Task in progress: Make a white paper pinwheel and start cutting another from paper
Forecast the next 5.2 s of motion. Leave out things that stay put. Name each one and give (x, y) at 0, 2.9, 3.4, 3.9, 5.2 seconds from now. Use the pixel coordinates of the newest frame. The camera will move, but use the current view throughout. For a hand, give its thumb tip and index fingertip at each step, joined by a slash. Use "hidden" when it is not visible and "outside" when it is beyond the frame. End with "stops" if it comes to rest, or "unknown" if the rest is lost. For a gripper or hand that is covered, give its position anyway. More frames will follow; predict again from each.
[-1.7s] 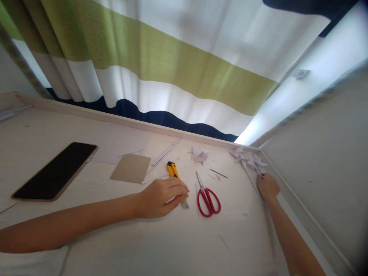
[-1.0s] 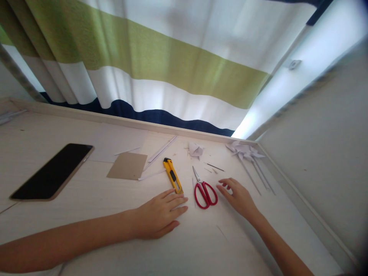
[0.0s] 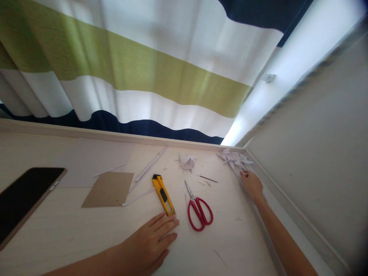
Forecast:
left hand: (164, 250)/(179, 239) (167, 250)/(179, 239) (167, 250)/(179, 239) (167, 249)/(179, 239) (213, 201)/(221, 191)

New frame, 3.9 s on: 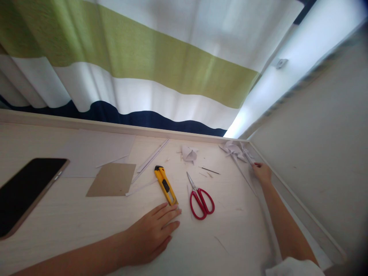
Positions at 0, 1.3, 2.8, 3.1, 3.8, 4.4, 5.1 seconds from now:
white paper pinwheel head: (238, 151) (239, 150) (238, 149) (237, 150) (236, 151) (264, 151) (248, 153)
rolled white paper stick: (251, 163) (253, 164) (200, 166) (189, 171) (188, 172) (191, 180) (187, 185)
left hand: (170, 236)/(181, 227) (216, 192)/(224, 183) (214, 146)/(213, 152) (204, 151)/(205, 158) (202, 151)/(204, 159) (209, 163)/(208, 166) (202, 173)/(208, 179)
right hand: (252, 164)/(255, 162) (254, 165)/(256, 164) (244, 149)/(244, 148) unknown

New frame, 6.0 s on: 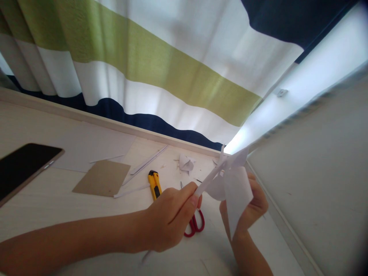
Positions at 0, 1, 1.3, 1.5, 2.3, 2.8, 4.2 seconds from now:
white paper pinwheel head: (233, 182) (228, 181) (227, 181) (225, 181) (210, 171) (197, 165) (250, 149)
rolled white paper stick: (191, 199) (192, 200) (193, 203) (194, 205) (181, 216) (173, 223) (252, 182)
left hand: (199, 200)/(195, 218) (197, 207)/(202, 212) (198, 209)/(204, 212) (196, 210)/(204, 217) unknown
right hand: (232, 182)/(237, 181) (229, 184)/(233, 181) (230, 184)/(234, 181) (227, 183)/(229, 182) (213, 182)/(215, 177) (210, 176)/(206, 166) (250, 183)/(251, 184)

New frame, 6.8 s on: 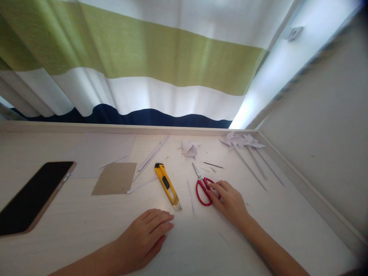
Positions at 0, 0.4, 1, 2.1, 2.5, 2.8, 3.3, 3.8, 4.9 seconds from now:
yellow utility knife: (167, 186) (167, 186) (167, 186) (167, 186) (167, 186) (167, 186) (167, 186) (166, 189) (189, 219)
small wooden toothpick piece: (212, 169) (214, 170) (179, 195) (167, 193) (167, 194) (167, 188) (150, 196) (143, 195) (168, 219)
left hand: (162, 236)/(174, 231) (162, 234)/(174, 230) (172, 200)/(176, 192) (168, 188)/(167, 194) (168, 189)/(167, 194) (169, 192)/(173, 190) (151, 194)/(156, 194) (145, 193)/(146, 200) (169, 225)/(172, 234)
right hand: (211, 191)/(209, 185) (215, 169)/(214, 170) (184, 201)/(182, 198) (167, 194)/(166, 202) (167, 196)/(167, 205) (167, 192)/(166, 199) (167, 189)/(165, 196) (164, 191)/(156, 192) (186, 231)/(186, 206)

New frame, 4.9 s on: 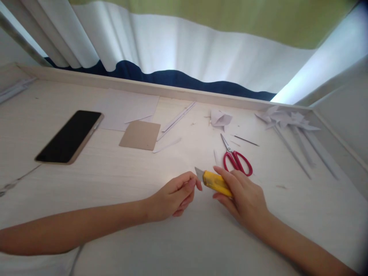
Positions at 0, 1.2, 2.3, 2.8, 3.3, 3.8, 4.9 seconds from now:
yellow utility knife: (217, 183) (212, 190) (222, 189) (223, 188) (213, 194) (210, 195) (212, 199)
small wooden toothpick piece: (196, 178) (191, 185) (206, 207) (206, 204) (194, 184) (192, 183) (193, 188)
left hand: (197, 183)/(199, 192) (194, 190)/(185, 204) (206, 214)/(206, 229) (206, 209)/(200, 227) (197, 194)/(190, 205) (196, 192)/(190, 206) (193, 200)/(196, 207)
right hand: (215, 193)/(216, 170) (214, 200)/(211, 177) (210, 205)/(210, 206) (211, 200)/(211, 201) (213, 205)/(212, 193) (211, 205)/(211, 194) (213, 212)/(208, 190)

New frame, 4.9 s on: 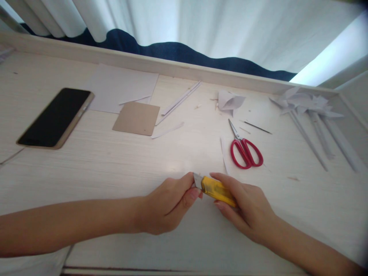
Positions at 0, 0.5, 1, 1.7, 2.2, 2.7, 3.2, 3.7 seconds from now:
yellow utility knife: (218, 190) (216, 196) (212, 192) (232, 161) (214, 185) (237, 163) (218, 187) (217, 184)
small wooden toothpick piece: (197, 177) (197, 183) (196, 178) (197, 184) (195, 169) (198, 174) stops
left hand: (196, 191)/(199, 199) (197, 193)/(195, 207) (196, 185)/(191, 203) (197, 182)/(189, 202) (196, 174)/(189, 193) (199, 182)/(189, 201) (201, 176)/(189, 194) (198, 174)/(182, 190)
right hand: (218, 203)/(212, 180) (217, 206)/(212, 190) (210, 200)/(214, 194) (222, 176)/(227, 175) (212, 194)/(216, 190) (230, 172)/(234, 172) (218, 195)/(221, 189) (216, 192)/(223, 186)

